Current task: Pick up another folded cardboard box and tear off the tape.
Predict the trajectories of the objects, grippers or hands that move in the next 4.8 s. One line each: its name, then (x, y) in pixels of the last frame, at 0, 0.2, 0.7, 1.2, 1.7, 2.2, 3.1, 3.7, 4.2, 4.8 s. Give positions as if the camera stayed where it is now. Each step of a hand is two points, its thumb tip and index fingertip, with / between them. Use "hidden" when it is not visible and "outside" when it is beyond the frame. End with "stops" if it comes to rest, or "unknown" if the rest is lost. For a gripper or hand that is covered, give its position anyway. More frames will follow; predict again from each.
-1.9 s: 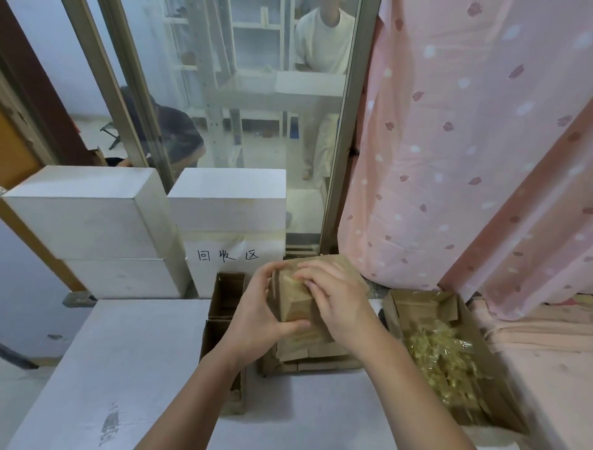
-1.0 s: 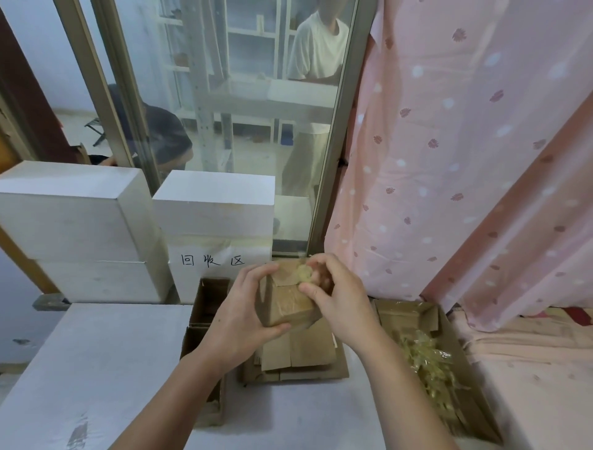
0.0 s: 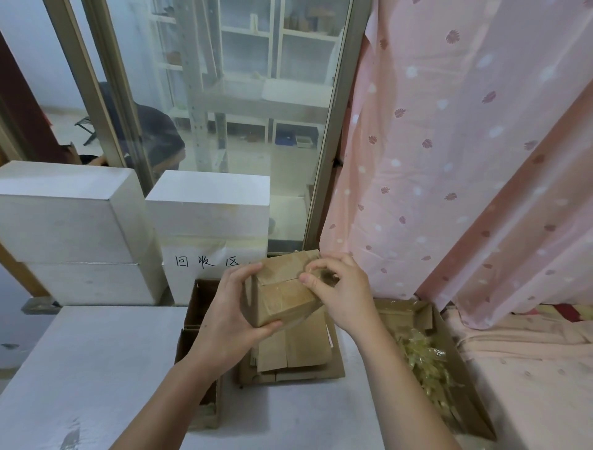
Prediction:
small brown cardboard box: (285, 292) (287, 294) (287, 290) (288, 296) (290, 315) (287, 327) (273, 333) (266, 328) (263, 321) (257, 328)
crumpled yellowish tape: (315, 272) (329, 270) (313, 262) (311, 249) (298, 257) (297, 264) (283, 272) (288, 288) (313, 282) (298, 299)
left hand: (282, 326)/(264, 266) (284, 328)/(265, 269) (287, 324)/(262, 260) (288, 321)/(254, 257) (283, 301)/(265, 269) (281, 303)/(264, 276) (266, 309)/(254, 285) (261, 334)/(255, 290) (257, 331)/(251, 287) (251, 336)/(248, 293)
right hand: (302, 275)/(305, 269) (330, 274)/(329, 270) (313, 270)/(307, 259) (316, 271)/(323, 245) (314, 277)/(316, 257) (311, 281)/(318, 266) (298, 300)/(300, 274) (305, 290)/(302, 292) (319, 276)/(311, 277) (279, 304)/(294, 297)

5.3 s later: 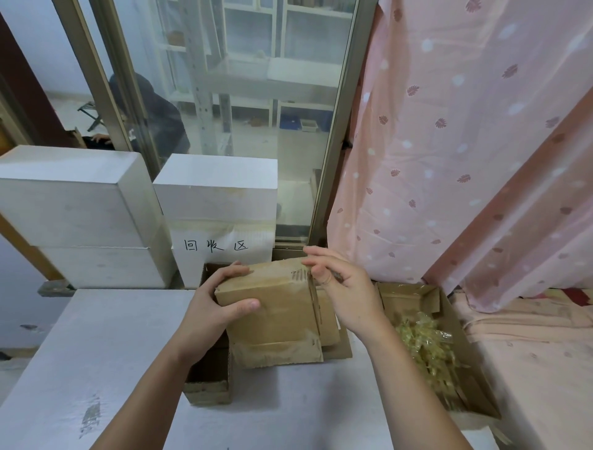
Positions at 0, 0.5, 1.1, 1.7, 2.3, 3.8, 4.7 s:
small brown cardboard box: (271, 313) (284, 327) (284, 319) (292, 325) (295, 325) (286, 313) (295, 319)
crumpled yellowish tape: (315, 278) (322, 276) (301, 265) (300, 269) (301, 268) (309, 262) (299, 267)
left hand: (258, 305)/(251, 270) (259, 288)/(260, 269) (301, 309)/(264, 262) (306, 320)/(274, 266) (308, 318)/(280, 270) (290, 304)/(267, 260) (277, 286)/(272, 266)
right hand: (311, 265)/(300, 263) (312, 282)/(307, 276) (286, 297)/(294, 258) (310, 288)/(303, 259) (305, 294)/(305, 261) (320, 261)/(314, 259) (303, 273)/(298, 256)

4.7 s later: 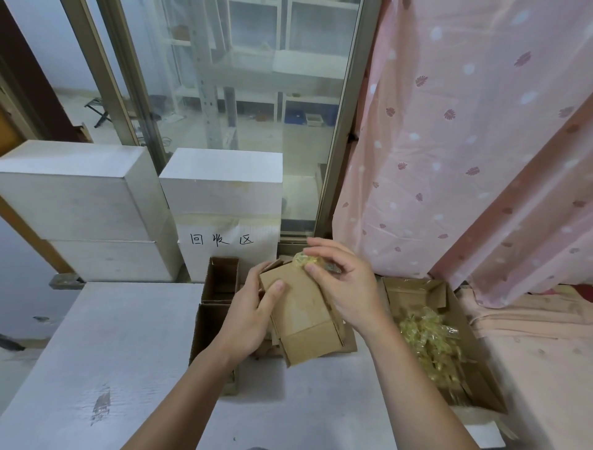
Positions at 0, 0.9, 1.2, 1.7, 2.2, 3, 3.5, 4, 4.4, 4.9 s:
small brown cardboard box: (300, 312) (291, 312) (291, 314) (294, 312) (297, 322) (265, 328) (258, 337) (321, 329) (370, 314) (378, 314)
crumpled yellowish tape: (304, 260) (294, 280) (303, 282) hidden hidden (267, 280) (271, 297) (333, 293) (390, 300) (415, 296)
left hand: (282, 278)/(277, 259) (309, 315)/(287, 276) (316, 318)/(296, 279) (310, 313)/(291, 278) (307, 303)/(284, 271) (275, 299)/(250, 279) (272, 311)/(253, 290) (341, 319)/(313, 283) (386, 321)/(358, 275) (398, 320)/(367, 281)
right hand: (308, 265)/(303, 249) (301, 270)/(298, 267) (295, 286)/(286, 270) (306, 281)/(301, 285) (300, 271)/(306, 265) (269, 282)/(267, 275) (259, 298)/(263, 287) (331, 294)/(335, 288) (389, 301)/(391, 296) (417, 301)/(424, 290)

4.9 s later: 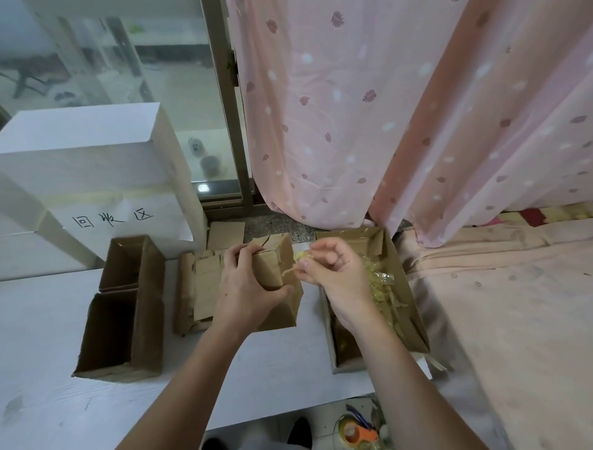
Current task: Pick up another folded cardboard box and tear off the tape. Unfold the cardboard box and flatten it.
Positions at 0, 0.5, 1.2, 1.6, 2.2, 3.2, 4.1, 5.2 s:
small brown cardboard box: (271, 282) (280, 286) (282, 302) (282, 301) (231, 273) (205, 296) (211, 273) (204, 295)
crumpled yellowish tape: (301, 259) (357, 299) (354, 313) hidden hidden hidden hidden hidden
left hand: (293, 286)/(260, 247) (299, 291)/(267, 250) (302, 309)/(272, 265) (303, 313)/(276, 266) (240, 304)/(235, 279) (178, 320)/(181, 286) (202, 305)/(187, 277) (195, 311)/(174, 274)
right hand: (303, 265)/(311, 252) (350, 300)/(353, 294) (339, 326)/(346, 323) (338, 306)/(345, 286) (232, 291)/(248, 259) (225, 319)/(233, 288) (217, 316)/(250, 262) (207, 312)/(240, 259)

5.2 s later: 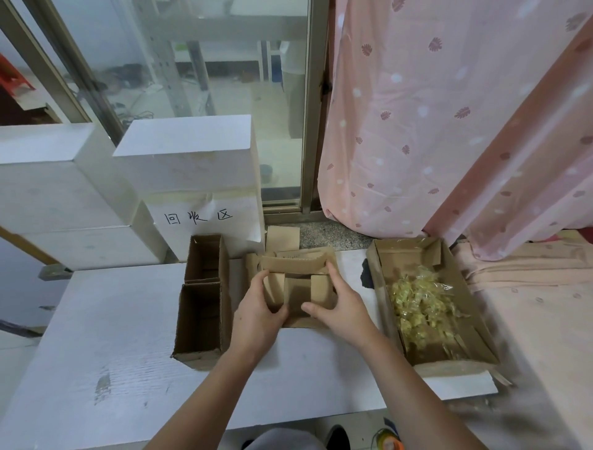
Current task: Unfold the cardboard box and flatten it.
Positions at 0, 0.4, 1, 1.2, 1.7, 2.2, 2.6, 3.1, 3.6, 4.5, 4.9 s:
small brown cardboard box: (296, 289) (299, 287) (297, 284) (294, 286) (297, 297) (301, 284) (305, 296) (299, 283) (295, 281) (290, 279) (299, 285)
left hand: (288, 304)/(269, 268) (270, 300)/(256, 265) (256, 281)/(262, 262) (255, 273)/(259, 261) (281, 298)/(261, 259) (269, 283)/(246, 243) (291, 307)/(261, 261) (287, 293)/(262, 263) (299, 298)/(282, 271) (282, 293)/(276, 262) (227, 301)/(222, 270)
right hand: (303, 305)/(327, 259) (328, 299)/(331, 256) (318, 309)/(337, 254) (323, 334)/(338, 254) (324, 297)/(358, 246) (323, 301)/(352, 248) (327, 307)/(347, 267) (322, 287)/(326, 265) (307, 292)/(311, 276) (308, 289)/(307, 266) (247, 286)/(248, 260)

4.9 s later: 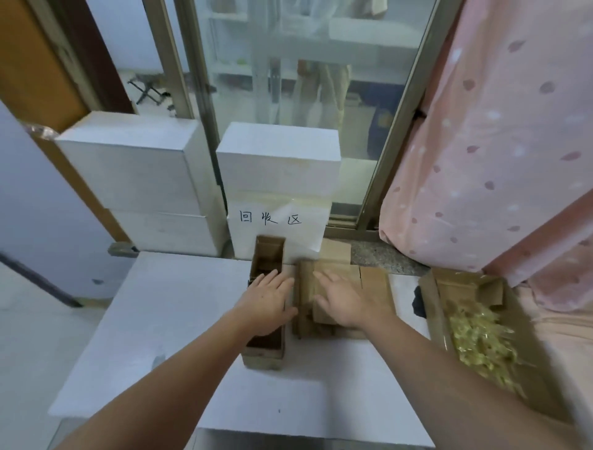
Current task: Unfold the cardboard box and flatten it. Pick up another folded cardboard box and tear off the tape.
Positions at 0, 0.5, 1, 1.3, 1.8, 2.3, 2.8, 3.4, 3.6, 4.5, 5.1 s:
tall brown cardboard box: (265, 339) (264, 325) (267, 323) (267, 323) (275, 328) (347, 307) (396, 287) (384, 254) (383, 260) (366, 290) (366, 334)
left hand: (298, 304)/(293, 273) (266, 342)/(241, 304) (262, 352)/(243, 315) (262, 351)/(251, 319) (268, 355)/(255, 319) (349, 319)/(325, 284) (410, 332)/(371, 261) (395, 303)/(377, 251) (382, 278)/(365, 233) (368, 283)/(352, 237) (370, 293)/(355, 266)
right hand: (317, 293)/(317, 268) (278, 347)/(292, 307) (268, 366)/(292, 327) (271, 364)/(286, 330) (280, 370)/(290, 331) (361, 344)/(366, 312) (419, 293)/(444, 260) (394, 302)/(419, 243) (395, 303)/(422, 234) (384, 294)/(397, 249) (388, 284)/(385, 283)

